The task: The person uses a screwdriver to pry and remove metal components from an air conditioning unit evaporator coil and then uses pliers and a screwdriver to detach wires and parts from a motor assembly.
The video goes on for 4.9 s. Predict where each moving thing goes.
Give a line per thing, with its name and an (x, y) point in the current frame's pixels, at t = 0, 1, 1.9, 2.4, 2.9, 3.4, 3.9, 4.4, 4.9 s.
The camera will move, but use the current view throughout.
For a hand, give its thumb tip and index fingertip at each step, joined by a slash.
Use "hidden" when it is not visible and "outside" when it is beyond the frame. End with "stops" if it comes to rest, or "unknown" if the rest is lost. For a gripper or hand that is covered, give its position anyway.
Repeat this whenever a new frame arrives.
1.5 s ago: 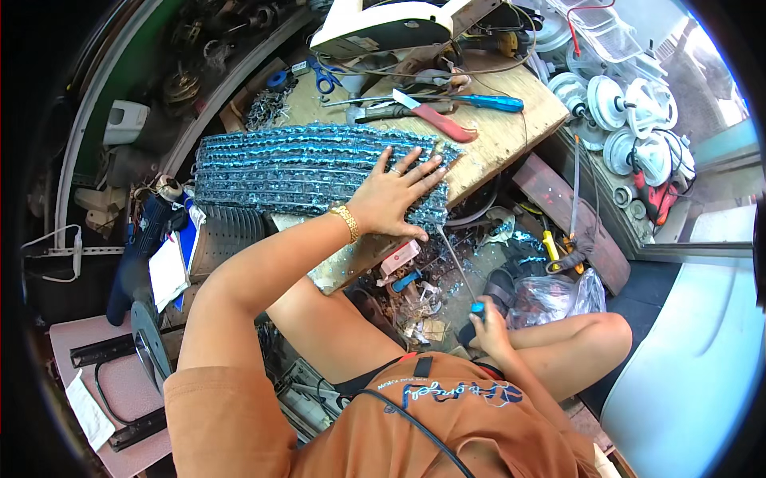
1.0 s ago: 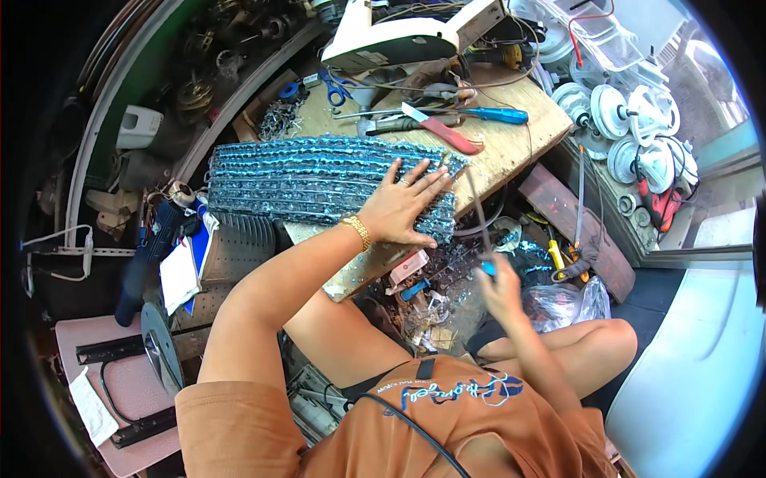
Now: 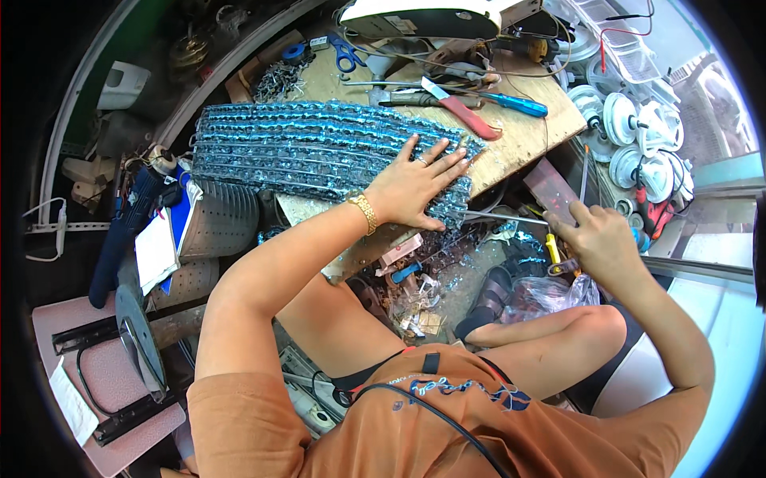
long screwdriver with blue and black handle: (551, 223) (543, 211) (513, 162) (526, 201) (516, 175) (517, 190) (512, 206) (517, 200) (503, 208)
right hand: (573, 235)/(556, 214) (555, 222)/(552, 215) (518, 165)/(529, 156) (532, 208)/(541, 206) (533, 172)/(539, 167) (520, 193)/(539, 188) (510, 210)/(526, 207) (516, 208)/(537, 206) (504, 212)/(519, 212)

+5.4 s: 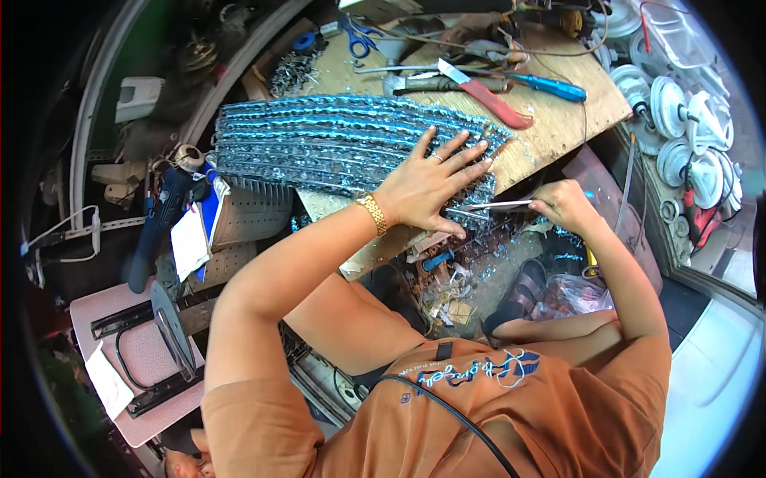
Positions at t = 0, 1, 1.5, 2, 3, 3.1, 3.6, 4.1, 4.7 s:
blue finned evaporator coil: (353, 149) (359, 139) (358, 142) (358, 142) (358, 142) (358, 142) (358, 142) (367, 144) (363, 135)
long screwdriver with blue and black handle: (527, 203) (438, 74) (447, 86) stops
smartphone: hidden (174, 344) (174, 344) (172, 329) (171, 327) (171, 331) (170, 326) (167, 328) (174, 340)
left hand: (466, 232)/(490, 157) (380, 145)/(360, 102) (246, 225)/(237, 219) (178, 322)/(140, 323) (183, 324)/(144, 326) (184, 327)/(143, 333) (185, 326)/(149, 328) (179, 325)/(145, 326) (297, 292)/(268, 257)
right hand: (532, 207)/(544, 207) (456, 80)/(452, 68) (537, 196)/(532, 179) (528, 201)/(522, 182) (550, 228)/(543, 211) (552, 228)/(545, 212) (517, 228)/(518, 218) (496, 232)/(503, 218) (504, 226)/(507, 207)

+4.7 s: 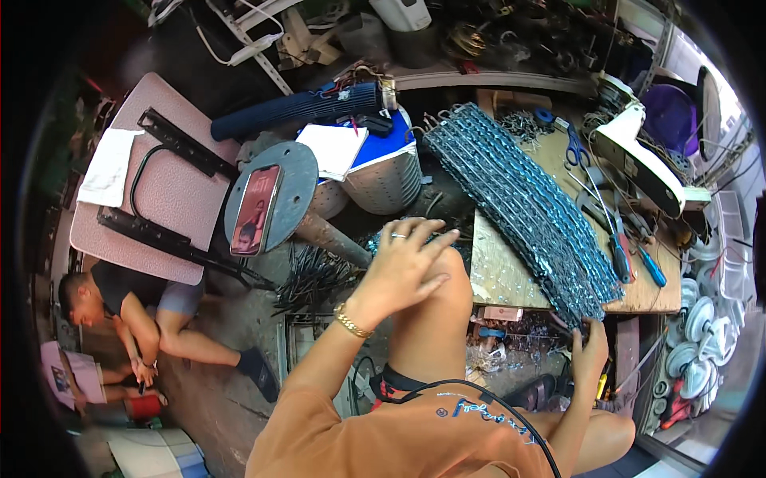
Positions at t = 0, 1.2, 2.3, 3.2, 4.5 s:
blue finned evaporator coil: (527, 209) (523, 226) (512, 237) (514, 224) (528, 212)
long thin copper tube: hidden hidden hidden (515, 292) (466, 329)
left hand: (443, 277)/(456, 234) (514, 287)/(569, 267) (506, 252)/(513, 190) (503, 237)/(515, 205) (507, 183)/(503, 153)
right hand: (577, 333)/(586, 323) (562, 342)/(572, 343) (528, 357)/(528, 362) (528, 334)/(529, 340) (493, 324)/(485, 345)

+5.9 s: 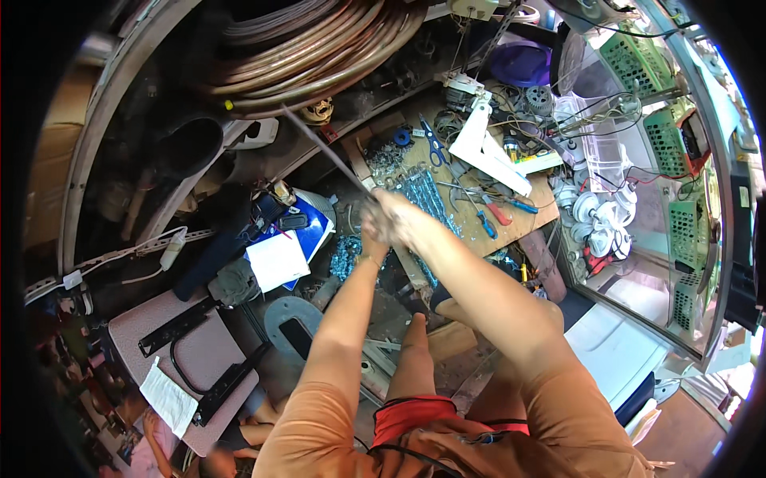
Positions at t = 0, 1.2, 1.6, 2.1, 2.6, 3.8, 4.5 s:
blue finned evaporator coil: (425, 203) (425, 203) (425, 203) (425, 203) (409, 222) (417, 209) (420, 213)
long screwdriver with blue and black handle: (476, 210) (476, 210) (476, 210) (476, 210) (476, 210) (488, 249) (479, 319)
long thin copper tube: (341, 165) (305, 222) (303, 196) (339, 132) stops
left hand: (390, 214)/(382, 200) (314, 216)/(318, 213) (296, 190)/(297, 186) (343, 191)/(323, 196) (415, 287)/(408, 288) (418, 285)/(422, 244) (420, 286)/(418, 240)
right hand: (364, 191)/(358, 206) (445, 295)/(445, 293) (443, 305)/(443, 302) (444, 319)/(441, 317) (444, 313)/(443, 314) (493, 268)/(497, 253) (487, 339)/(480, 325)

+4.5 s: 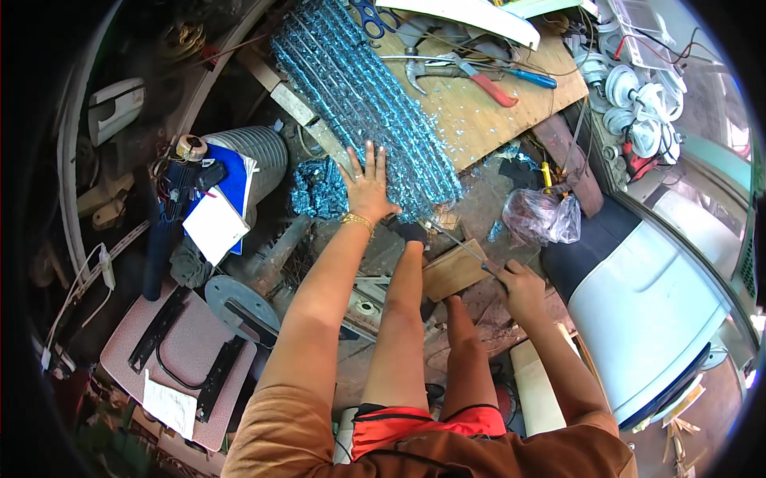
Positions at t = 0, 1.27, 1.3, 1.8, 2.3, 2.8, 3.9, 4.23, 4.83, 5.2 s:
blue finned evaporator coil: (365, 110) hidden hidden (384, 124) (387, 120) (377, 118) (390, 127) stops
long screwdriver with blue and black handle: (481, 261) (479, 240) (478, 239) (479, 201) (438, 202) (482, 245) (477, 200) (485, 222) (458, 194) (480, 212)
right hand: (499, 282)/(487, 263) (498, 259)/(482, 246) (497, 257)/(483, 245) (497, 208)/(503, 194) (463, 206)/(467, 189) (499, 264)/(501, 244) (489, 205)/(498, 199) (494, 231)/(512, 229) (469, 183)/(479, 184) (493, 217)/(498, 211)

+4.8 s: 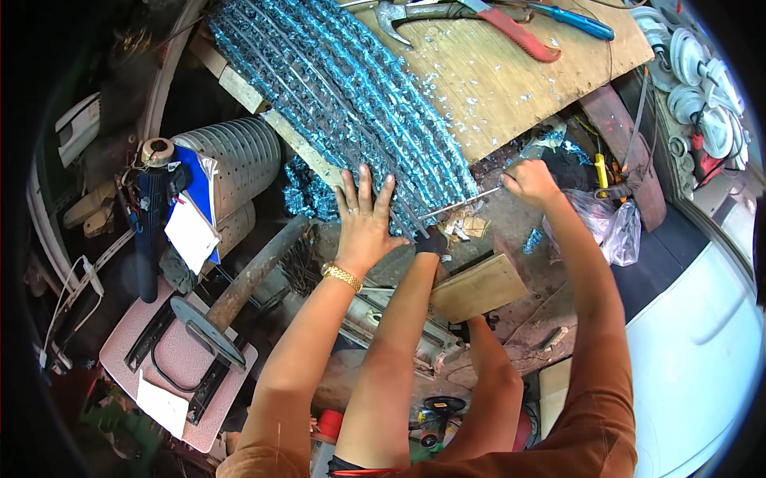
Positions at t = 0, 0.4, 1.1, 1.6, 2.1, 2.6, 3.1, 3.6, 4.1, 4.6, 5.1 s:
blue finned evaporator coil: (345, 105) (344, 96) (339, 89) (339, 93) (339, 92) (341, 86) (341, 91) (341, 95) (341, 99) (342, 104) (350, 114)
long screwdriver with blue and black handle: (485, 194) (511, 221) (491, 285) (531, 221) (516, 262) (488, 298) (500, 297) (498, 292) (516, 251) (494, 195) (472, 187)
left hand: (402, 240)/(386, 176) (405, 241)/(388, 174) (414, 152)/(416, 113) stops
right hand: (500, 179)/(512, 180) (529, 228)/(536, 219) (504, 330)/(518, 301) (563, 245)/(562, 218) (550, 295)/(540, 260) (503, 339)/(502, 312) (518, 337)/(519, 308) (516, 333)/(518, 304) (539, 276)/(537, 254) (505, 182)/(520, 186) (483, 170)/(491, 173)

